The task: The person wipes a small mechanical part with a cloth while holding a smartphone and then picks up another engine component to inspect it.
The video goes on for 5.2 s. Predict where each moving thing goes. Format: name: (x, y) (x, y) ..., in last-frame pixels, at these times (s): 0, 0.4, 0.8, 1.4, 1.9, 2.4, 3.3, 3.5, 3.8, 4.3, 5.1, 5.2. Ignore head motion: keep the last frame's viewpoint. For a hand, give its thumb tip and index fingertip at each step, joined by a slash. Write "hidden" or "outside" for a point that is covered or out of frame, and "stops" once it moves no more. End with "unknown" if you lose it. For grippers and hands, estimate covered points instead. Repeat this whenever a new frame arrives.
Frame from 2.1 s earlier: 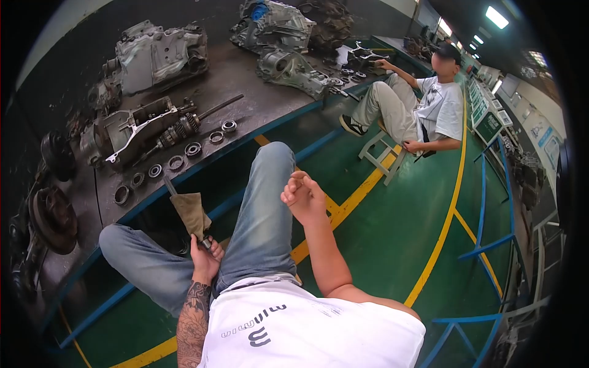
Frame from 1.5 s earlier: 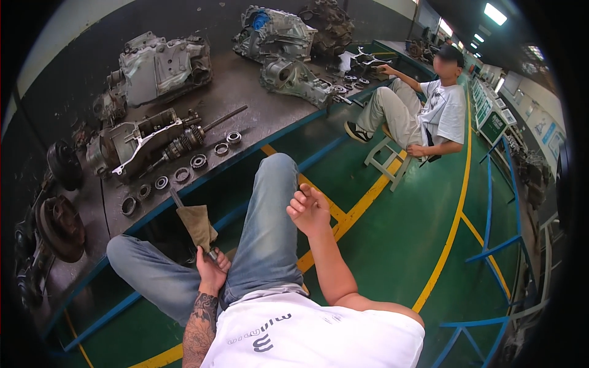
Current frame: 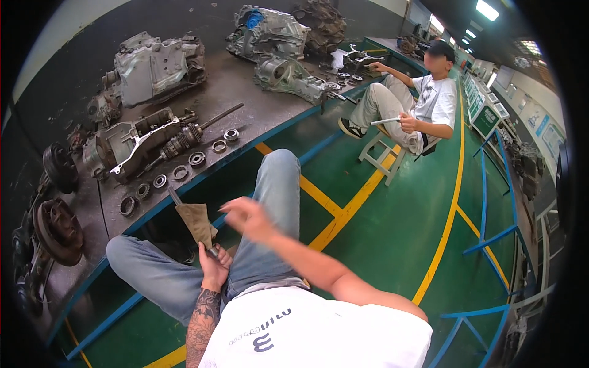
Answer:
smartphone: (385, 121) (385, 121) (409, 141) (405, 154) (377, 174) (368, 178) (343, 192) (346, 192) stops
right hand: (237, 212)/(232, 208) (379, 153)/(372, 152) (414, 140)/(406, 138) (405, 150)/(395, 147) (375, 171)/(363, 166) (368, 172)/(361, 169) (358, 181)/(348, 179) (351, 185)/(343, 180) (350, 188)/(344, 181) (350, 188)/(343, 182) (349, 198)/(340, 189) (350, 198)/(341, 190)

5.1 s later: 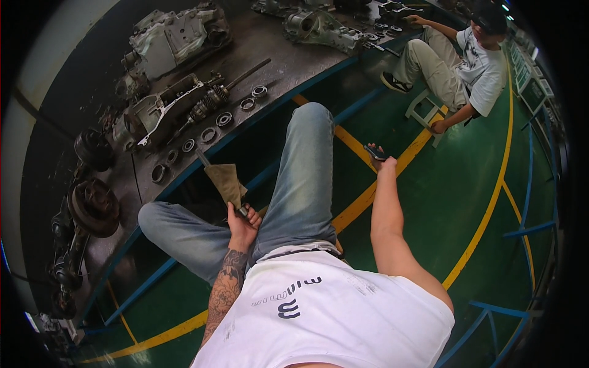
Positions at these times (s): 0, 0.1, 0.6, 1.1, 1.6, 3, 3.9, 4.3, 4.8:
smartphone: (376, 154) (381, 153) (380, 156) (380, 158) (380, 158) (308, 226) (341, 234) (346, 217) (392, 117)
right hand: (390, 156)/(381, 147) (391, 157)/(382, 148) (395, 161)/(382, 149) (395, 161)/(383, 150) (394, 161)/(383, 149) (327, 198)/(303, 193) (344, 206)/(338, 224) (364, 202)/(343, 201) (399, 125)/(398, 109)

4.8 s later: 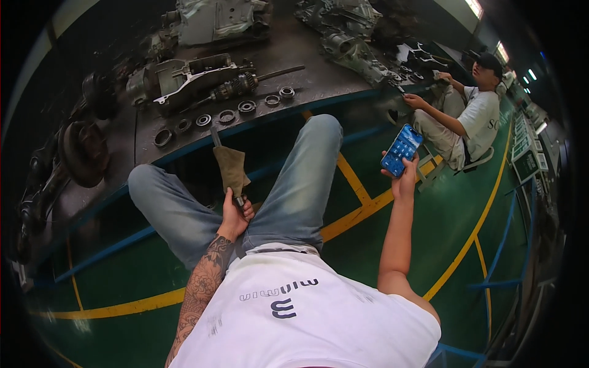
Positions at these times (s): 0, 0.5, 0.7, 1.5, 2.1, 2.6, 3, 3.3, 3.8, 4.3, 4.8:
smartphone: (402, 150) (408, 162) (408, 163) (399, 163) (395, 162) (418, 160) (414, 156) (414, 156) (411, 155) (407, 161) (404, 158)
right hand: (406, 158)/(408, 145) (412, 164)/(412, 157) (409, 168)/(412, 158) (401, 171)/(404, 159) (405, 167)/(396, 153) (428, 171)/(422, 153) (413, 169)/(419, 151) (412, 168)/(420, 151) (409, 164)/(416, 151) (401, 160)/(409, 158) (406, 166)/(411, 156)

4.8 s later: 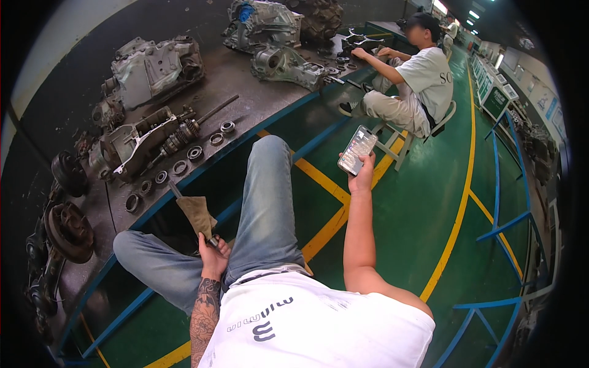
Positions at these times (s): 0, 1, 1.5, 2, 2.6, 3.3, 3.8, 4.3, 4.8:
smartphone: (357, 150) (353, 150) (347, 152) (341, 152) (336, 151) (339, 149) (340, 150) (334, 149) (332, 148)
right hand: (361, 156)/(363, 145) (356, 155)/(358, 143) (348, 155)/(352, 144) (345, 159)/(346, 146) (339, 159)/(341, 144) (328, 163)/(345, 143) (347, 151)/(341, 142) (344, 149)/(334, 141) (343, 150)/(330, 142)

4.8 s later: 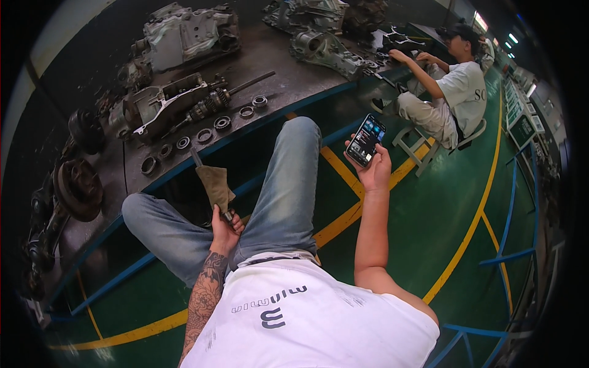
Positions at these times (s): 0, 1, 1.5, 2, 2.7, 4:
smartphone: (365, 141) (366, 145) (366, 159) (361, 157) (358, 149) (359, 148)
right hand: (377, 145)/(365, 135) (377, 146)/(367, 136) (388, 146)/(370, 147) (384, 148)/(366, 142) (369, 148)/(358, 139) (365, 152)/(361, 137)

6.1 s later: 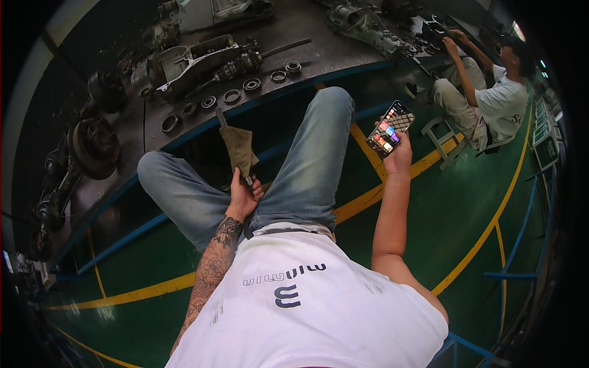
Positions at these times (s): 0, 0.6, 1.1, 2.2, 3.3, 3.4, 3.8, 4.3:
smartphone: (390, 129) (390, 129) (390, 130) (385, 136) (357, 135) (356, 135) (353, 127) (359, 119)
right hand: (397, 132)/(393, 116) (399, 130)/(392, 117) (394, 128)/(391, 118) (391, 132)/(391, 129) (378, 121)/(366, 118) (376, 122)/(363, 118) (360, 130)/(356, 117) (361, 144)/(361, 110)

